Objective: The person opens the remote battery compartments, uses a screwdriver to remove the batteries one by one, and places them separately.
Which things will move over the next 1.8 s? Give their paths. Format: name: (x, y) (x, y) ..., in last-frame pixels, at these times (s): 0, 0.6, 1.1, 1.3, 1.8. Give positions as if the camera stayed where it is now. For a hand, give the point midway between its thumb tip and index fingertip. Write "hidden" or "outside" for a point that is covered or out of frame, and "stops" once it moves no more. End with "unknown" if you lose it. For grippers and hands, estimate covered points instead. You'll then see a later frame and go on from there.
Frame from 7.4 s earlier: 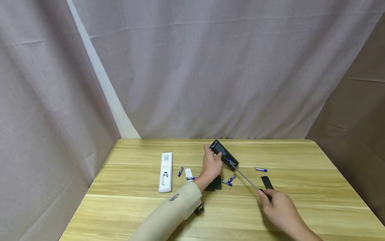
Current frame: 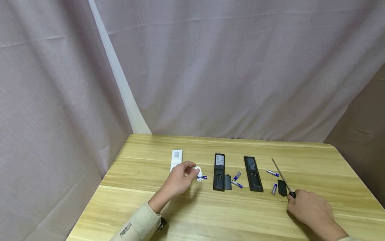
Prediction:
black-handled screwdriver: (288, 187) (292, 186) (301, 185) (301, 184) (298, 179)
right hand: (297, 199) (299, 197) (308, 196) (306, 196) (285, 184)

